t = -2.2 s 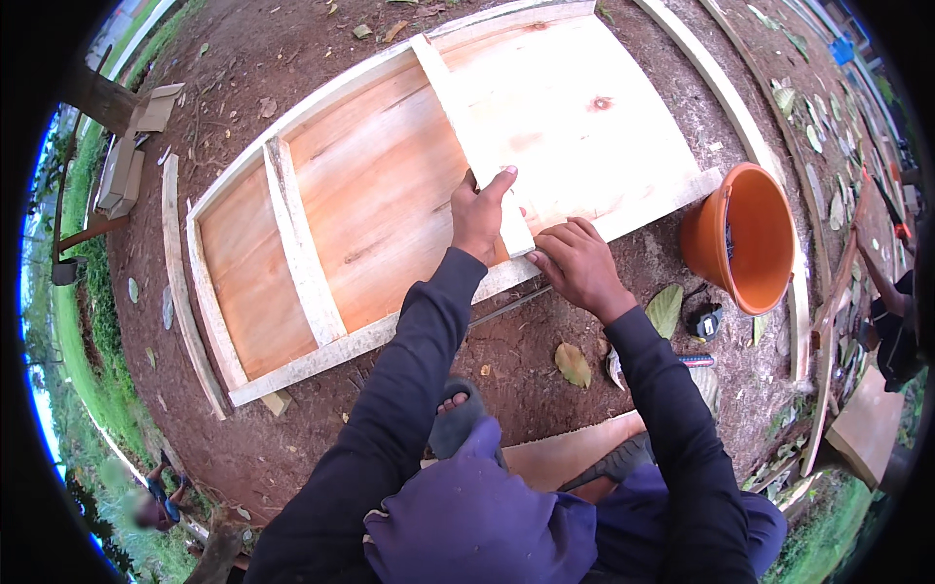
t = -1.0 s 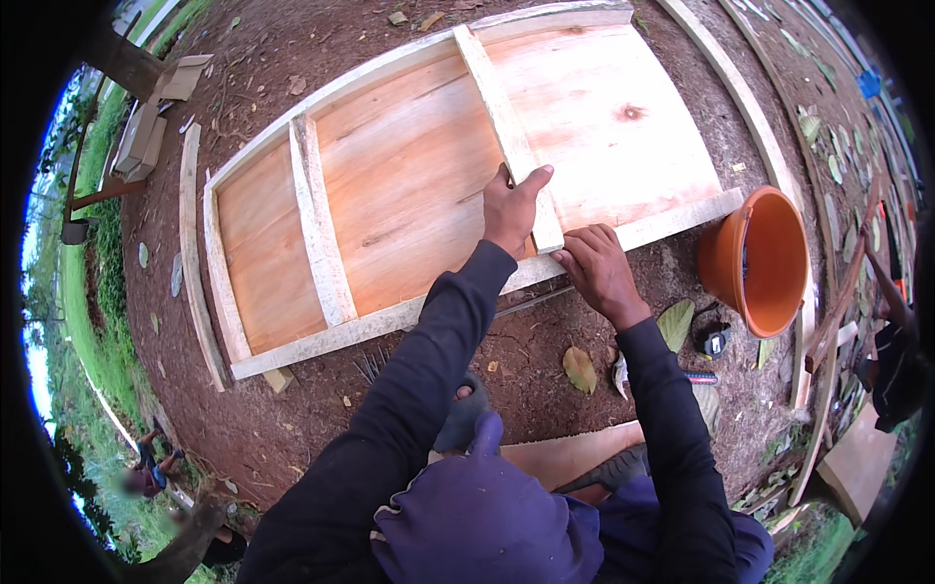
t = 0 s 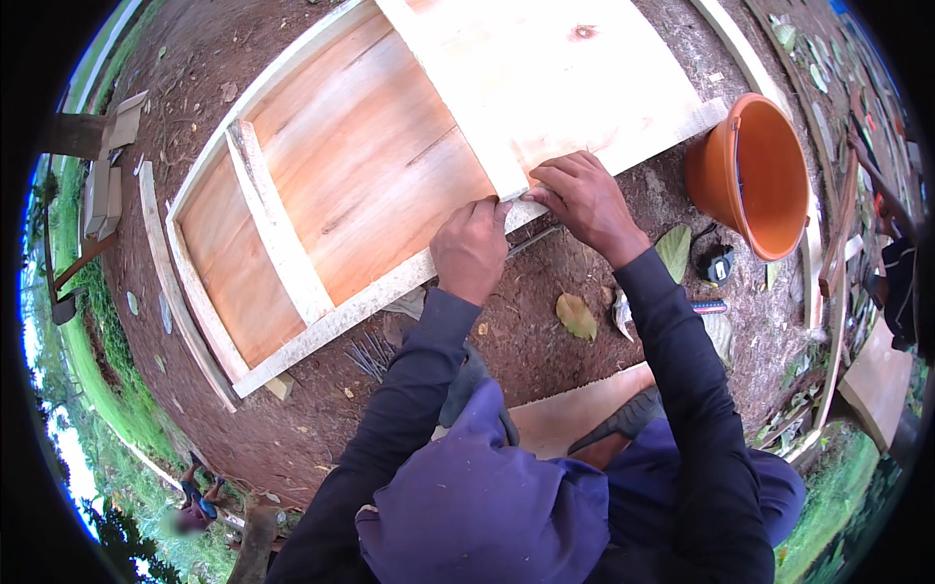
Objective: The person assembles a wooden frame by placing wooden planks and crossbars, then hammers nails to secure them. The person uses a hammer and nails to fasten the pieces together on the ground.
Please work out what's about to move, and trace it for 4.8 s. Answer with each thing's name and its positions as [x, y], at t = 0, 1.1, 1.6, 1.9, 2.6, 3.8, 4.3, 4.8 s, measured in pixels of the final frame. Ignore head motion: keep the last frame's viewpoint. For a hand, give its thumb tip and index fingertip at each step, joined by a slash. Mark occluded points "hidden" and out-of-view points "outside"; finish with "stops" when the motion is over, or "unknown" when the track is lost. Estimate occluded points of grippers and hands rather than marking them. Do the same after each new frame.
pale wooden crossbar: [453, 91] [463, 120] [489, 169] [476, 156] [453, 88] [444, 97] [448, 93] [452, 93]
red and blue claw hammer: [690, 308] [690, 308] [690, 308] [690, 308] [661, 311] [619, 317] stops
left hand: [505, 204]/[494, 207] [501, 196]/[489, 205] [500, 193]/[486, 200] [500, 200]/[485, 208] [505, 197]/[489, 209] [502, 203]/[488, 211] [504, 197]/[488, 206] [473, 155]/[473, 152]
right hand: [529, 195]/[544, 182] [527, 190]/[544, 185] [529, 190]/[545, 185] [526, 192]/[540, 181] [678, 334]/[680, 308] [602, 252]/[607, 229] [528, 194]/[542, 184] [524, 189]/[540, 183]

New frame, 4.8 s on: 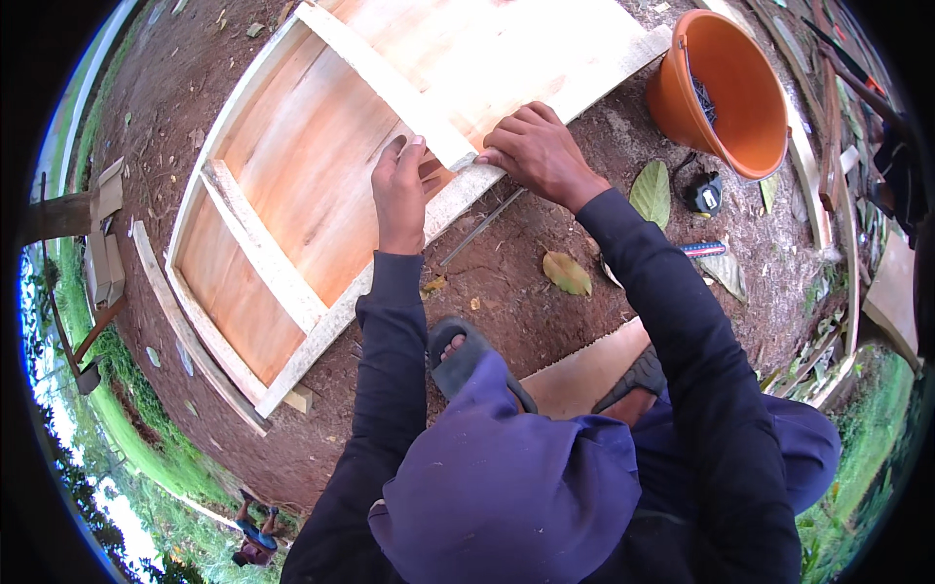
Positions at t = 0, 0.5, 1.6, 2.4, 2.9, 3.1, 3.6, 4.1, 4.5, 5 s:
pale wooden crossbar: [387, 85] [381, 71] [390, 70] [432, 102] [455, 128] [437, 112] [407, 68] [389, 61] [391, 60] [398, 63]
red and blue claw hammer: [681, 251] [681, 251] [681, 251] [681, 251] [681, 251] [681, 251] [651, 256] [568, 229] [506, 205] [496, 219]
left hand: [420, 137]/[424, 135] [434, 90]/[446, 98] [437, 87]/[449, 88] [429, 87]/[438, 84] [431, 88]/[441, 85] [430, 84]/[441, 81] [433, 62]/[412, 80] [432, 76]/[401, 81] [435, 76]/[406, 80] [443, 75]/[417, 78]
right hand: [479, 157]/[495, 148] [491, 158]/[500, 146] [495, 153]/[501, 140] [488, 158]/[502, 150] [486, 162]/[502, 149] [511, 180]/[502, 143] [674, 261]/[674, 247] [612, 265]/[608, 235] [557, 228]/[569, 215] [548, 241]/[569, 235]

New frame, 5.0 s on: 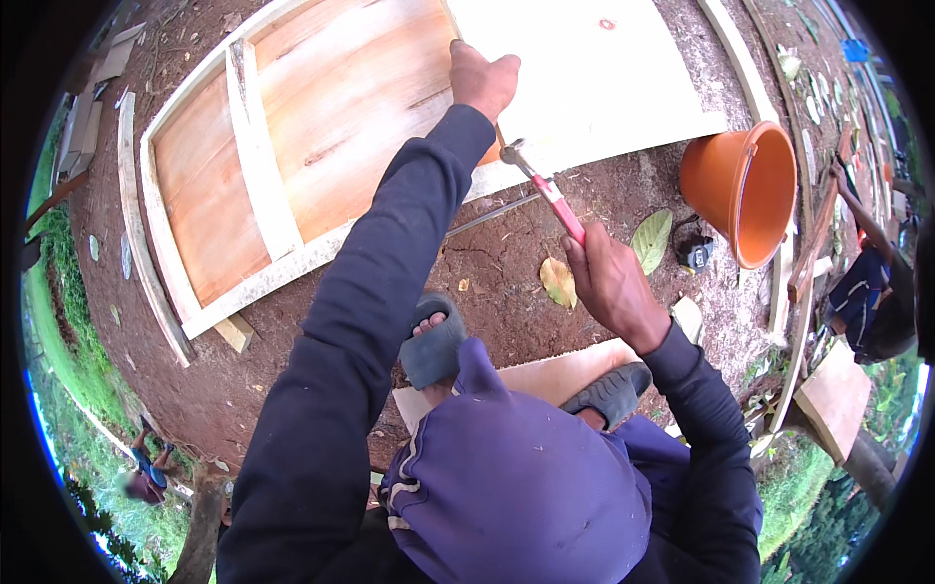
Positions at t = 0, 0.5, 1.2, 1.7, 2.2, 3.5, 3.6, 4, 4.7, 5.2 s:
pale wooden crossbar: [476, 29] [471, 28] [460, 30] [468, 30] [467, 27] stops
red and blue claw hammer: [561, 207] [565, 195] [628, 183] [563, 196] [601, 97] outside outside outside outside outside
left hand: [514, 59]/[484, 52] [504, 63]/[460, 45] [498, 66]/[439, 43] [504, 69]/[447, 42] [532, 116]/[464, 73] [516, 115]/[462, 75] [517, 117]/[464, 77] [521, 117]/[468, 75] [532, 116]/[475, 75] [532, 113]/[476, 68]
right hand: [570, 246]/[589, 247] [571, 229]/[588, 236] [595, 225]/[608, 215] [572, 227]/[586, 223] [596, 168]/[593, 178] outside outside outside outside outside

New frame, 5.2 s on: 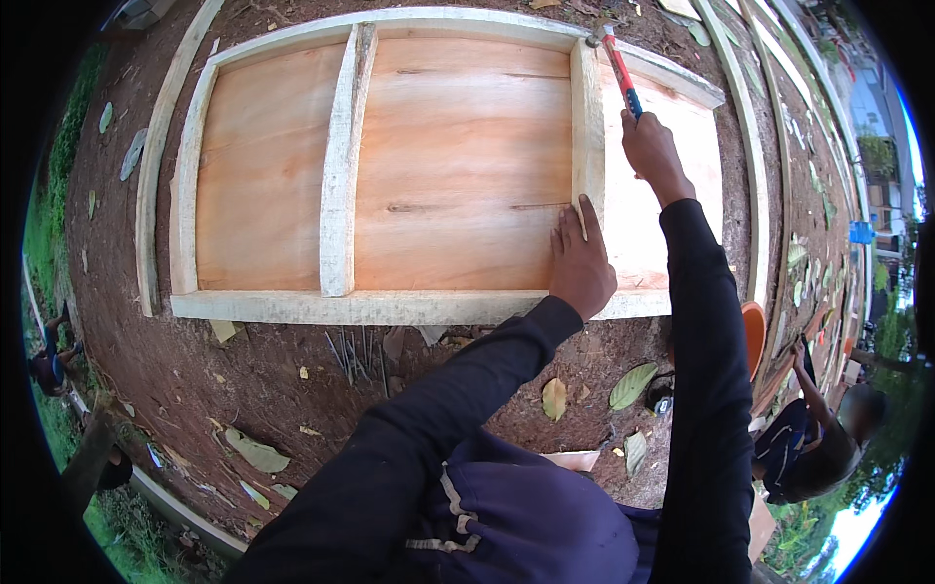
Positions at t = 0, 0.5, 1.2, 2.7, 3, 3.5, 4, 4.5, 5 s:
red and blue claw hammer: [621, 73] [707, 42] [716, 47] [648, 202] [804, 45] [669, 128] [658, 331] [617, 327] [621, 366]
left hand: [600, 258]/[580, 201] [598, 257]/[578, 204] [600, 260]/[577, 204] [534, 307]/[532, 300] [536, 307]/[533, 296] [532, 309]/[532, 301] [522, 300]/[516, 286] [515, 291]/[509, 278] [466, 340]/[462, 341]
right hand: [624, 109]/[635, 134] [668, 80]/[665, 101] [668, 79]/[665, 102] [665, 256]/[671, 284] [758, 69]/[730, 79] [658, 189]/[653, 212] [631, 374]/[640, 373] [606, 375]/[618, 377] [616, 397]/[631, 387]

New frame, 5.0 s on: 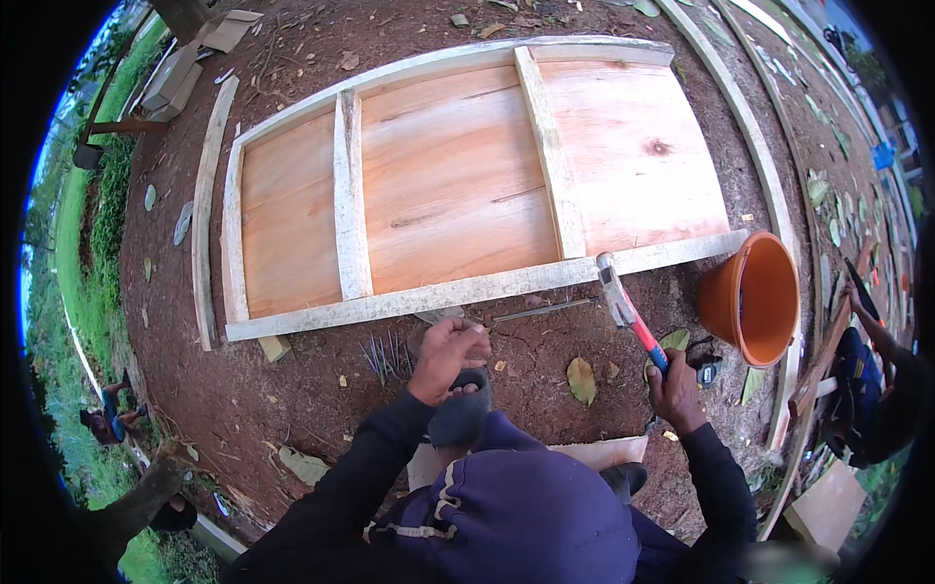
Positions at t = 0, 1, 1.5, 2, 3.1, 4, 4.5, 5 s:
pale wooden crossbar: [552, 146] [552, 146] [552, 146] [552, 146] [558, 141] [544, 30] [621, 49] [614, 77]
wooden frame with plywood panel: [479, 169] [479, 169] [479, 169] [479, 169] [475, 170] [363, 79] [439, 69] [456, 79]
red and blue claw hammer: [641, 330] [578, 373] stops
left hand: [477, 325]/[479, 330] [491, 278]/[474, 246] [491, 297]/[482, 257] [492, 290]/[481, 262] [369, 168]/[346, 154] [163, 83]/[110, 103] [241, 100]/[201, 95] [268, 106]/[230, 97]
right hand: [649, 368]/[663, 355] [649, 333]/[659, 330] [718, 304]/[725, 297] [727, 304]/[728, 309] [546, 150]/[575, 145] outside [609, 41]/[641, 5] [602, 72]/[635, 42]

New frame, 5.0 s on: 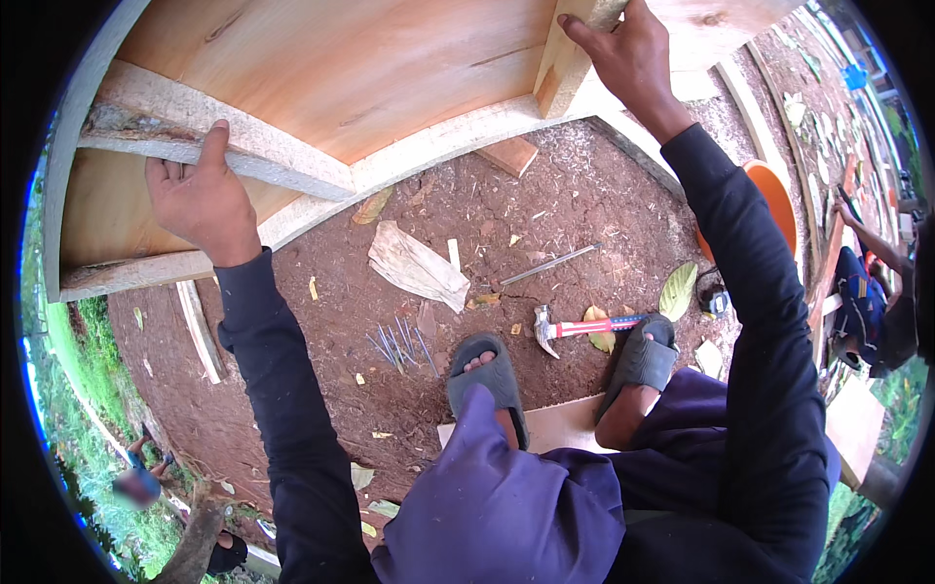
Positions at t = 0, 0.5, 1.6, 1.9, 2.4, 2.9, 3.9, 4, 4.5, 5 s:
pale wooden crossbar: [590, 20] [600, 1] [719, 49] [723, 32] stops
wooden frame with plywood panel: [424, 44] [413, 48] [584, 47] [582, 29] outside outside [660, 1] outside outside [605, 13]
red and blue claw hammer: [589, 326] [589, 326] [589, 326] [589, 326] [596, 340] [661, 243] [751, 326] [751, 326] hidden hidden
left hand: [224, 114]/[183, 117] [222, 110]/[177, 107] outside outside unknown
right hand: [576, 17]/outside [571, 15]/[607, 2] [718, 37]/[732, 18] [728, 159]/[728, 152] [611, 356]/[608, 333] [670, 261]/[675, 262] [775, 230]/[771, 231] [789, 185]/[784, 184] unknown

